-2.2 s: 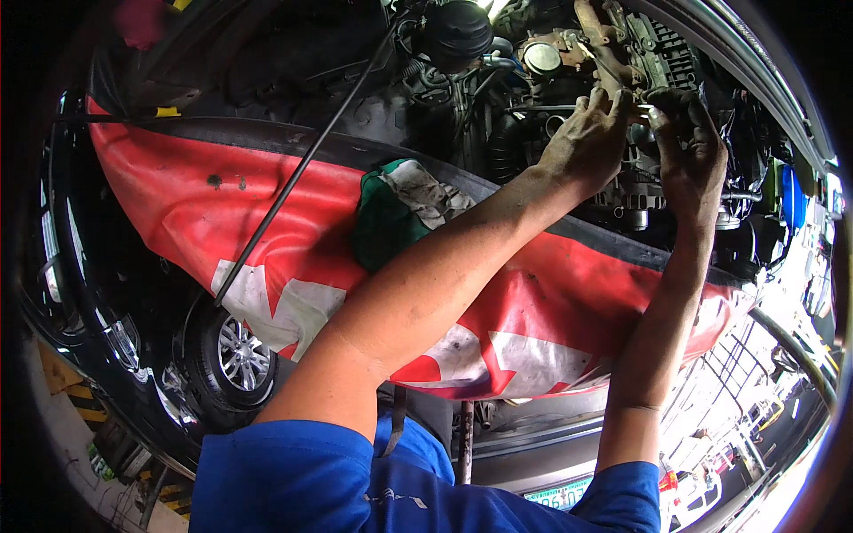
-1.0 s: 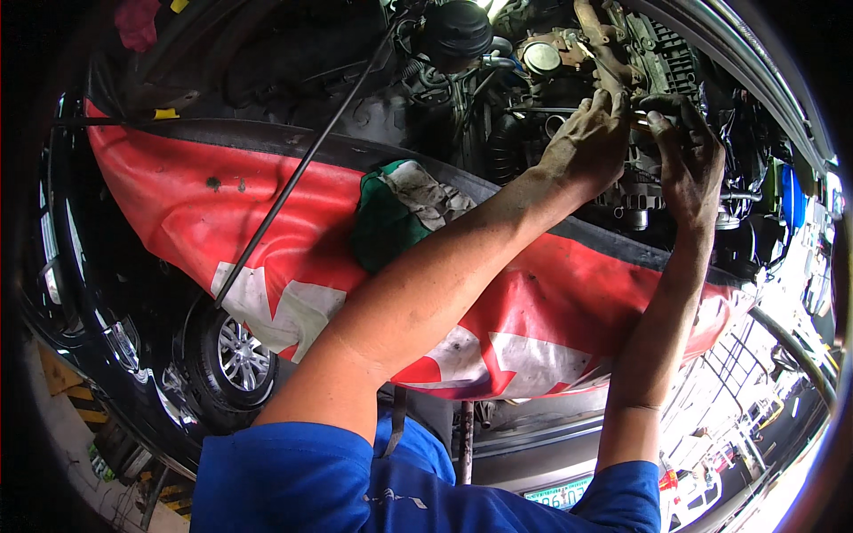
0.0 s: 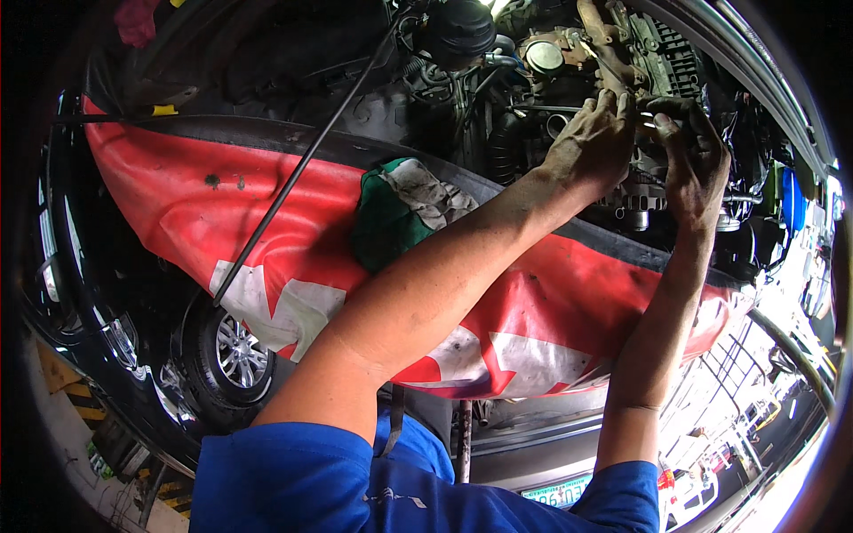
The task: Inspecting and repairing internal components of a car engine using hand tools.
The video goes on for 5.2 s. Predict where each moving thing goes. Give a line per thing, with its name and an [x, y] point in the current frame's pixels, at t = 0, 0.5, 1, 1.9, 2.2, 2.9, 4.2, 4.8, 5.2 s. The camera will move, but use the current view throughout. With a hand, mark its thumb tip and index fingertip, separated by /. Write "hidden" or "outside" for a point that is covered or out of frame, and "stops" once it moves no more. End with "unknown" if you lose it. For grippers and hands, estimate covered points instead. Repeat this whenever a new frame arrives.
long screwdriver with amber handle: [590, 111] [587, 112] [591, 122] hidden hidden [604, 121] stops
left hand: [618, 140]/[625, 103] [619, 138]/[621, 97] [659, 154]/[667, 136] [539, 123]/[540, 88] [502, 114]/[495, 106] [502, 134]/[499, 112] [509, 120]/[500, 103] stops
right hand: [664, 116]/[658, 101] [661, 115]/[657, 99] [656, 112]/[642, 92] [610, 122]/[608, 92] [603, 116]/[611, 80] [647, 111]/[643, 93] [650, 101]/[638, 94] stops

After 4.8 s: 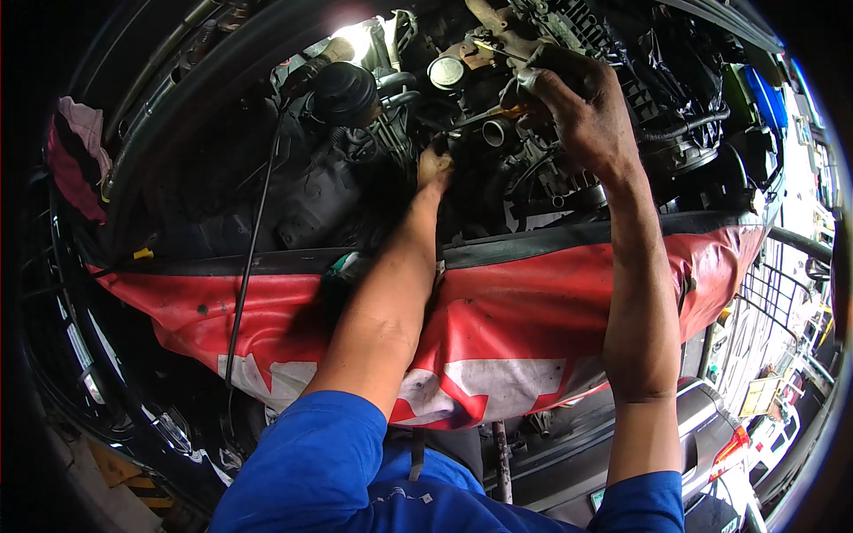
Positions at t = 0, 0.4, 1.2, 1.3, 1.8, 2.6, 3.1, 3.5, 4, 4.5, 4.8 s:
long screwdriver with amber handle: [501, 109] [502, 116] [500, 119] [494, 115] [516, 109] [506, 114] [517, 112] [491, 113] [481, 107] stops
left hand: [450, 149]/[442, 133] [452, 146]/[444, 134] [462, 145]/[448, 135] [456, 143]/[443, 132] [499, 120]/[479, 82] [583, 124]/[566, 103] [539, 146]/[515, 92] [494, 244]/[475, 223] [512, 270]/[508, 256] [523, 271]/[509, 251] [527, 270]/[514, 251]
right hand: [532, 75]/[521, 68] [527, 78]/[518, 68] [536, 77]/[528, 71] [529, 80]/[524, 71] [545, 67]/[541, 27] [554, 74]/[546, 84] [561, 66]/[545, 53] [572, 59]/[558, 35] [581, 41]/[582, 38] [551, 30]/[567, 18] [536, 22]/[555, 14]

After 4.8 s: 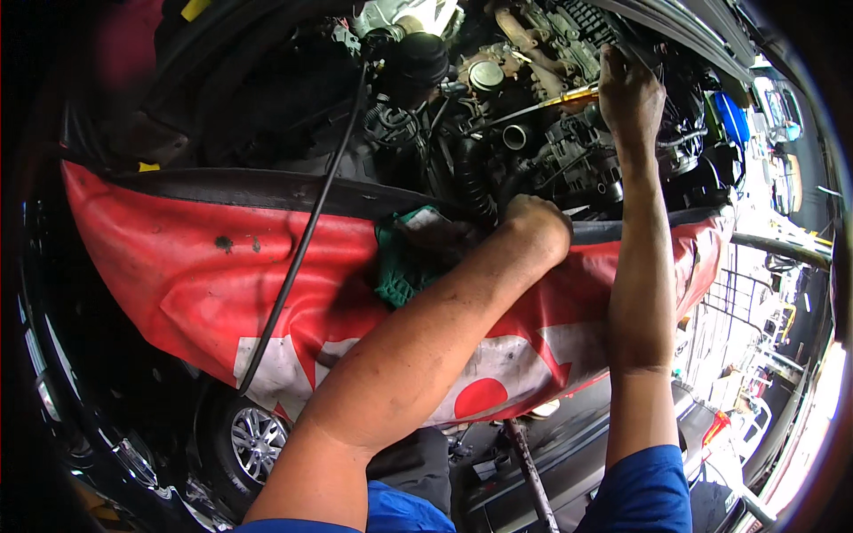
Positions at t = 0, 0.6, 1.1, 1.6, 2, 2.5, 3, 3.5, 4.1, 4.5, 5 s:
left hand: [566, 251]/[547, 236] [563, 248]/[545, 235] [563, 247]/[542, 231] [547, 234]/[531, 212] [554, 233]/[533, 202] [544, 224]/[524, 196] [557, 236]/[538, 220] stops
right hand: [604, 43]/[611, 39] [599, 46]/[602, 49] [597, 51]/[598, 57] [581, 68]/[575, 72] [577, 56]/[584, 34] [540, 39]/[527, 27] [597, 53]/[582, 46] [604, 51]/[595, 42] [596, 53]/[592, 43] stops

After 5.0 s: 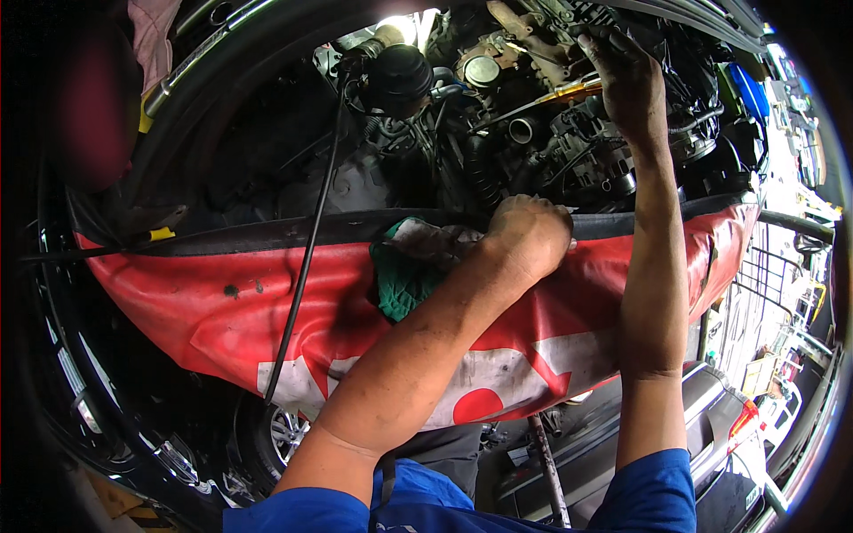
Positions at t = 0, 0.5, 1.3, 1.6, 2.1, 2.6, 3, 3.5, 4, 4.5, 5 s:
long screwdriver with amber handle: [548, 97] [548, 97] [548, 97] [548, 97] [548, 97] [560, 110] [551, 103] [554, 111] [540, 108] [550, 110] [548, 111]
left hand: [568, 242]/[550, 224] [571, 244]/[551, 227] [570, 242]/[551, 225] [569, 241]/[551, 224] [567, 242]/[551, 225] [571, 207]/[550, 179] [583, 127]/[571, 109] [597, 117]/[584, 114] [585, 111]/[573, 107] [593, 96]/[580, 82] [590, 121]/[574, 112]
right hand: [586, 42]/[583, 30] [589, 41]/[585, 29] [589, 41]/[586, 30] [587, 42]/[584, 33] [603, 44]/[594, 24] [578, 78]/[562, 64] [577, 57]/[590, 102] [620, 62]/[599, 78] [609, 46]/[589, 59] [597, 59]/[584, 78] [602, 65]/[590, 99]

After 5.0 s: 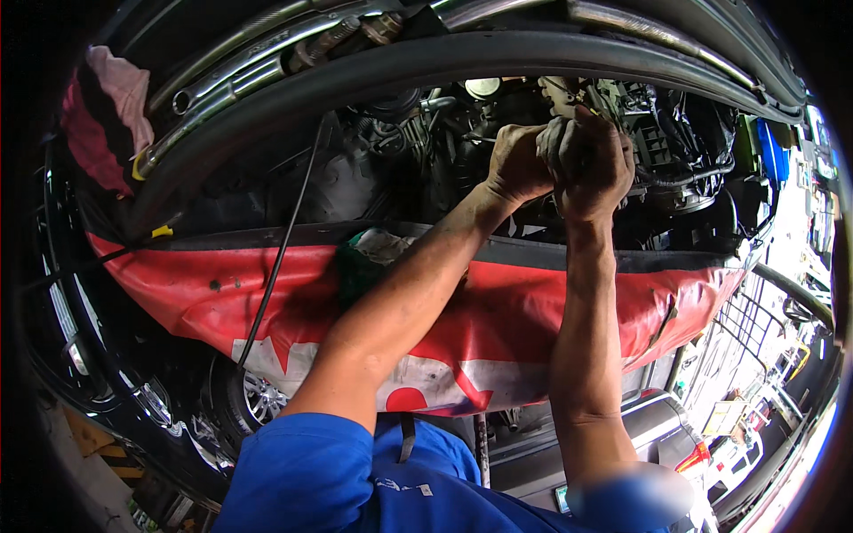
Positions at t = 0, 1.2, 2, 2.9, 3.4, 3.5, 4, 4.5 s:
left hand: [576, 157]/[562, 145] [571, 157]/[568, 131] [567, 152]/[572, 118] [568, 146]/[569, 120] [567, 144]/[565, 127] [566, 146]/[560, 130] stops
right hand: [587, 115]/[565, 149] [655, 89]/[631, 117] [631, 93]/[626, 140] [621, 91]/[618, 142] [622, 95]/[615, 140] [620, 93]/[614, 136] [607, 97]/[589, 119] [590, 107]/[562, 121]

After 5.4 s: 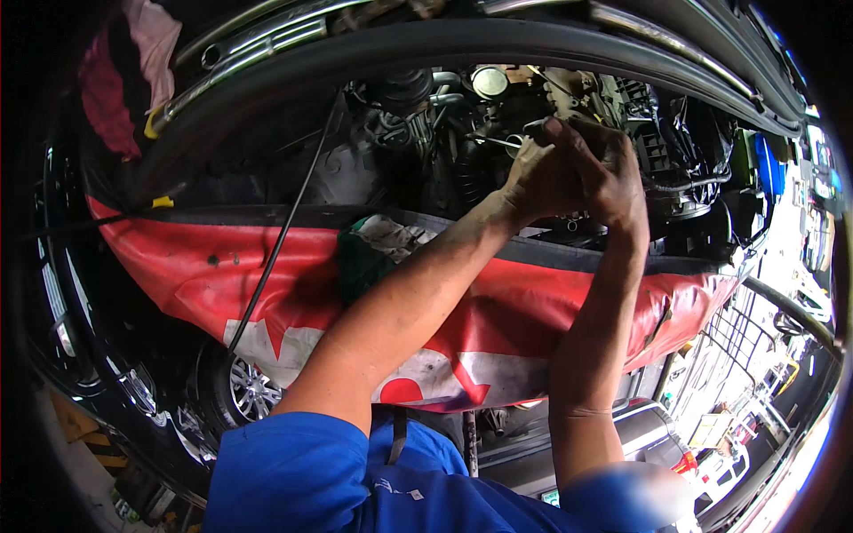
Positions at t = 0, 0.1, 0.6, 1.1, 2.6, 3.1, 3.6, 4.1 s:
long screwdriver with amber handle: [540, 152] [540, 149] [530, 146] [524, 140] stops
left hand: [601, 184]/[598, 155] [595, 184]/[596, 145] [590, 188]/[593, 165] [584, 151]/[570, 138] [565, 167]/[574, 138] [564, 160]/[570, 132] [558, 152]/[561, 129] [549, 153]/[557, 128]
right hand: [553, 126]/[554, 135] [561, 118]/[561, 130] [593, 115]/[579, 108] [566, 105]/[563, 146] [649, 113]/[615, 145] [646, 104]/[618, 135] [628, 111]/[597, 122] [625, 108]/[593, 135]

